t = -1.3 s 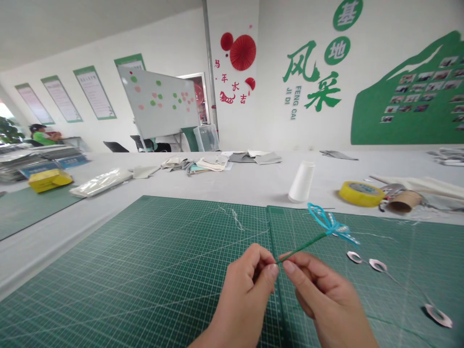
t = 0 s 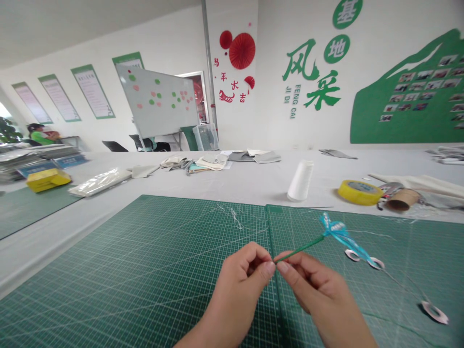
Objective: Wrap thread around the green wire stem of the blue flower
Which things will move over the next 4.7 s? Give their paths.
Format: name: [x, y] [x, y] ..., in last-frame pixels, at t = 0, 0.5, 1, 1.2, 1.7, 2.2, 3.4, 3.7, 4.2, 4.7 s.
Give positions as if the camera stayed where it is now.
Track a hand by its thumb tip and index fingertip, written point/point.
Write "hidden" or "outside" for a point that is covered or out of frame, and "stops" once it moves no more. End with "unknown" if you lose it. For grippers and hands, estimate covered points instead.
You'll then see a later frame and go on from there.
blue flower with green wire stem: [322, 238] [359, 314] [273, 347] [311, 338] [293, 252] [298, 244] [304, 335] [310, 271] [300, 250] [293, 344]
left hand: [273, 263]/[272, 275] [274, 296]/[274, 300] [264, 343]/outside [248, 306]/[251, 323] [248, 261]/[250, 278] [254, 254]/[251, 268] [252, 308]/[256, 325] [252, 274]/[252, 290] [255, 258]/[254, 272] [264, 325]/[268, 331]
right hand: [277, 259]/[271, 267] [275, 282]/[277, 291] [279, 289]/[282, 305] [281, 280]/[282, 296] unknown

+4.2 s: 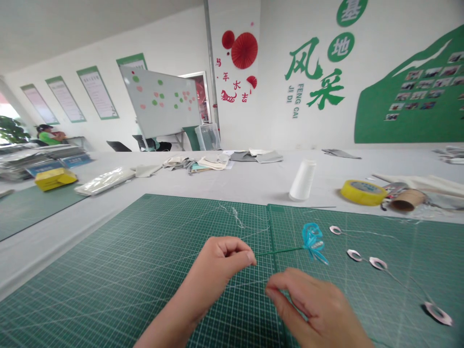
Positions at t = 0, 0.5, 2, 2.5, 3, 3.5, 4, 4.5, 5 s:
blue flower with green wire stem: [301, 248] [292, 338] [314, 253] [289, 341] [284, 310] [299, 261] [297, 257] [288, 225] outside
left hand: [256, 256]/[255, 269] [264, 319]/[267, 325] [259, 260]/[257, 272] [268, 327]/[273, 333] [253, 299]/[257, 317] [251, 264]/[251, 279] [255, 262]/[256, 274] [248, 240]/[248, 253] [264, 305]/[267, 314]
right hand: [274, 288]/[267, 301] [271, 283]/[273, 300] [273, 287]/[270, 303] [273, 287]/[275, 303] [279, 288]/[281, 307] [276, 289]/[271, 305] [272, 291]/[264, 305] [273, 272]/[270, 290] [272, 276]/[274, 290]

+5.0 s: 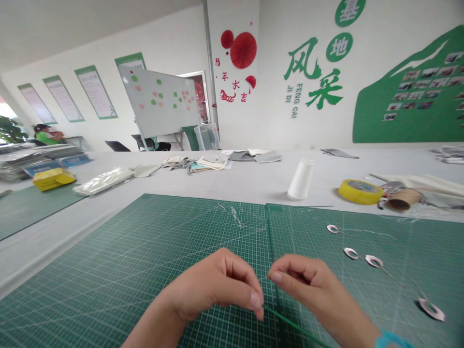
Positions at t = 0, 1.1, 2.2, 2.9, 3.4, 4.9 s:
blue flower with green wire stem: [326, 343] [289, 242] [277, 342] [293, 258] [291, 246] [295, 256]
left hand: [261, 302]/[263, 310] [246, 252]/[247, 266] [262, 331]/outside [247, 263]/[248, 279] [249, 254]/[248, 270] [252, 261]/[254, 276]
right hand: [269, 274]/[271, 288] [274, 289]/[266, 298] [274, 280]/[275, 297] [274, 285]/[269, 298] [271, 289]/[262, 301] [271, 290]/[268, 305]

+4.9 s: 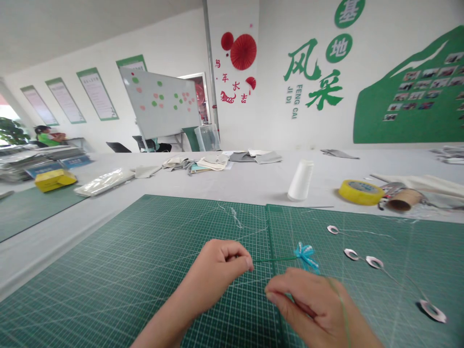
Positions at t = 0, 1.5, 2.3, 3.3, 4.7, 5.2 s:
blue flower with green wire stem: [294, 257] [309, 234] [319, 244] [321, 245] [312, 233] [307, 231]
thin green thread: [342, 309] hidden [389, 320] stops
left hand: [251, 262]/[253, 277] [260, 251]/[258, 262] [271, 263]/[272, 274] [268, 266]/[273, 275] [277, 265]/[270, 279] [272, 265]/[272, 275]
right hand: [270, 291]/[267, 306] [326, 284]/[307, 259] [278, 260]/[275, 270] [278, 262]/[273, 267] [277, 263]/[273, 269] [278, 259]/[274, 264]

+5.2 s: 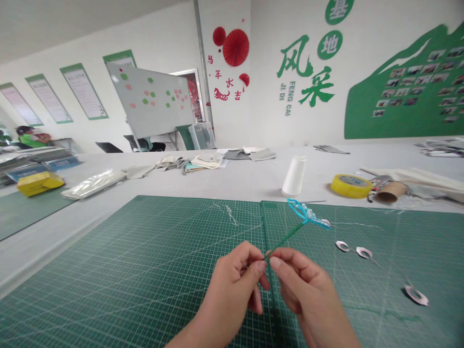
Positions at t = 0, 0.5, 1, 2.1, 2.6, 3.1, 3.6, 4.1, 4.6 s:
blue flower with green wire stem: [299, 226] [299, 223] [300, 226] [269, 342] [286, 286] [300, 244] [336, 295] [270, 339] [292, 269]
thin green thread: [378, 311] [377, 310] [378, 310] [386, 314] [382, 318] [377, 320] [394, 324] [389, 324] [377, 324]
left hand: [265, 261]/[265, 271] [268, 259]/[266, 274] [270, 260]/[270, 279] [257, 333]/outside [242, 278]/[239, 298] [248, 253]/[248, 270] [258, 284]/[261, 300] [250, 328]/[257, 344] [245, 271]/[244, 287]
right hand: [272, 254]/[268, 260] [272, 258]/[267, 262] [269, 257]/[267, 268] [266, 291]/[266, 302] [266, 280]/[263, 293] [261, 281]/[265, 300] [262, 276]/[269, 292] [263, 294]/[270, 312] [262, 289]/[258, 301]

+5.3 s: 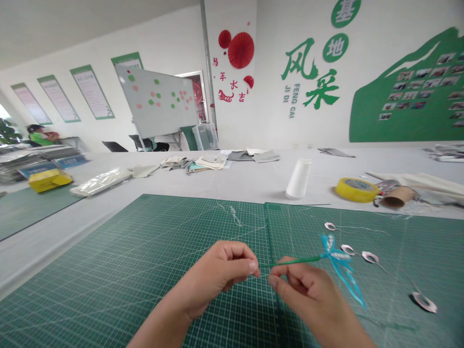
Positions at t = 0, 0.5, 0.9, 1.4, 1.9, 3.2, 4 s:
blue flower with green wire stem: [319, 258] [279, 339] [282, 311] [304, 269] [294, 259] [284, 219] [322, 238]
thin green thread: [388, 325] [397, 327] [392, 326] [374, 318] hidden hidden [386, 319]
left hand: [259, 268]/[257, 279] [260, 328]/[263, 343] [248, 298]/[245, 316] [245, 272]/[243, 292] [247, 261]/[242, 281] [251, 240]/[251, 250] [279, 262]/[277, 274]
right hand: [271, 275]/[273, 291] [271, 295]/[276, 310] [277, 283]/[270, 293] [274, 285]/[268, 293] [268, 286]/[261, 295] [358, 308]/[348, 285] [283, 261]/[278, 266]

